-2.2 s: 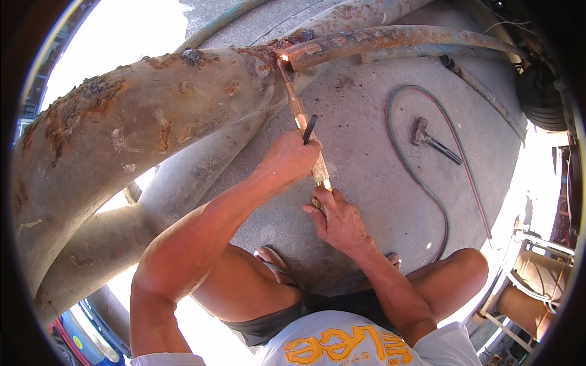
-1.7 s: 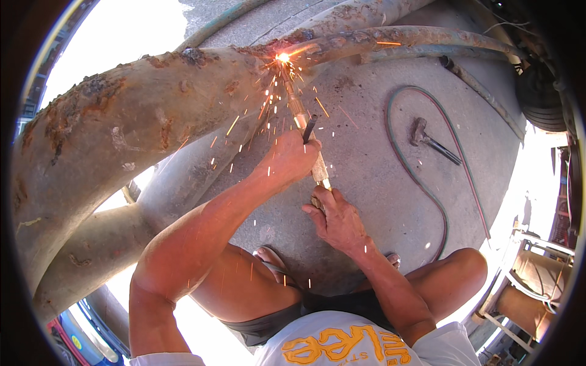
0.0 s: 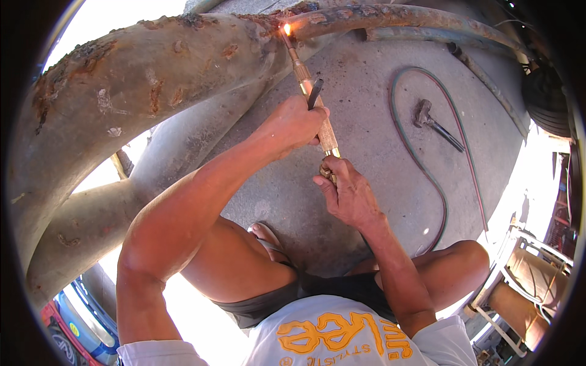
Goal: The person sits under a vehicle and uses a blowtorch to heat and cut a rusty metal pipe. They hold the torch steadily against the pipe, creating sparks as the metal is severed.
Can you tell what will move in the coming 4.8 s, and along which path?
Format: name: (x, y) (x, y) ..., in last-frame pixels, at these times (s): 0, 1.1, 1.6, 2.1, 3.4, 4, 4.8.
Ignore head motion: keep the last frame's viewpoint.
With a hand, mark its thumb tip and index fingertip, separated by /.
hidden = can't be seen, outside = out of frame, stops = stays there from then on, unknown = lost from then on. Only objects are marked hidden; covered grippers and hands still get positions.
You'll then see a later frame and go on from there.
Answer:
short black rod: (314, 94) (314, 93) (311, 92) (314, 111) (305, 97) (334, 99) (337, 95)
left hand: (325, 112)/(320, 121) (323, 109)/(319, 121) (323, 109)/(316, 120) (321, 125)/(312, 135) (318, 113)/(308, 131) (326, 118)/(314, 127) (330, 117)/(319, 119)
right hand: (318, 179)/(325, 163) (315, 178)/(323, 161) (313, 180)/(323, 161) (306, 191)/(316, 174) (301, 189)/(313, 171) (306, 184)/(321, 169) (312, 182)/(327, 167)

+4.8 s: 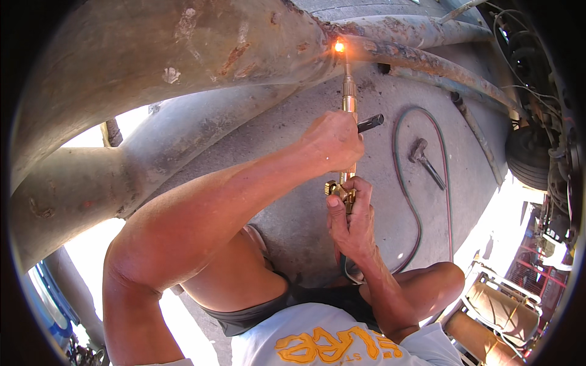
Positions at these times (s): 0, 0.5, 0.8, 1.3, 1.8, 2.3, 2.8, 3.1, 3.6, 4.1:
short black rod: (369, 124) (372, 125) (373, 124) (374, 123) (374, 122) (373, 121) (372, 120) (381, 119) (374, 120) (374, 119)

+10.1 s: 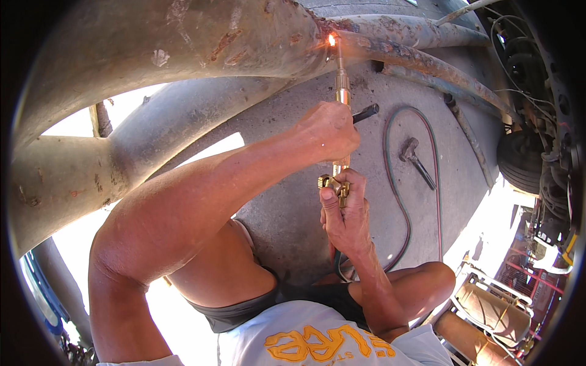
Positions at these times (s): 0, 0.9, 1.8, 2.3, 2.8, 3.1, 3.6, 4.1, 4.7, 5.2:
left hand: (339, 145)/(332, 141) (341, 144)/(333, 142) (334, 148)/(330, 144) (334, 148)/(332, 145) (351, 142)/(331, 142) (357, 138)/(330, 141) (356, 138)/(330, 142) (353, 139)/(331, 140) (339, 149)/(332, 144) (356, 138)/(333, 141)

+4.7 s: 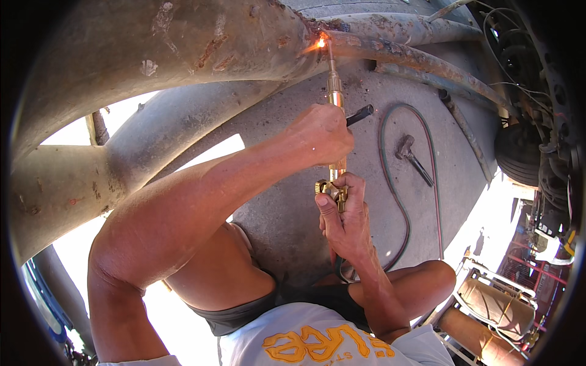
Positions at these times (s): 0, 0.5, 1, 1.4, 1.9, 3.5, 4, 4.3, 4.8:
left hand: (332, 149)/(325, 145) (349, 138)/(326, 141) (349, 137)/(323, 143) (350, 135)/(325, 143) (349, 132)/(323, 143) (351, 143)/(320, 149) (350, 140)/(320, 145) (350, 139)/(321, 146) (344, 146)/(323, 143)

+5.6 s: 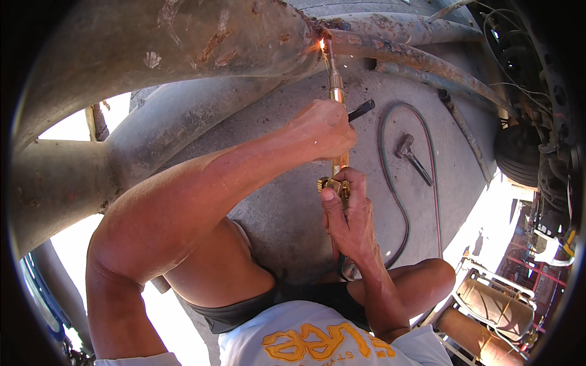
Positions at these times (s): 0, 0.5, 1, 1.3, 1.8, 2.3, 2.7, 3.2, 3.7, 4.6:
left hand: (326, 148)/(327, 142) (332, 147)/(326, 144) (347, 142)/(322, 140) (350, 141)/(323, 140) (328, 148)/(327, 143) (328, 151)/(327, 144) (350, 141)/(325, 140) (332, 148)/(326, 143) (325, 150)/(325, 143) (334, 146)/(327, 143)

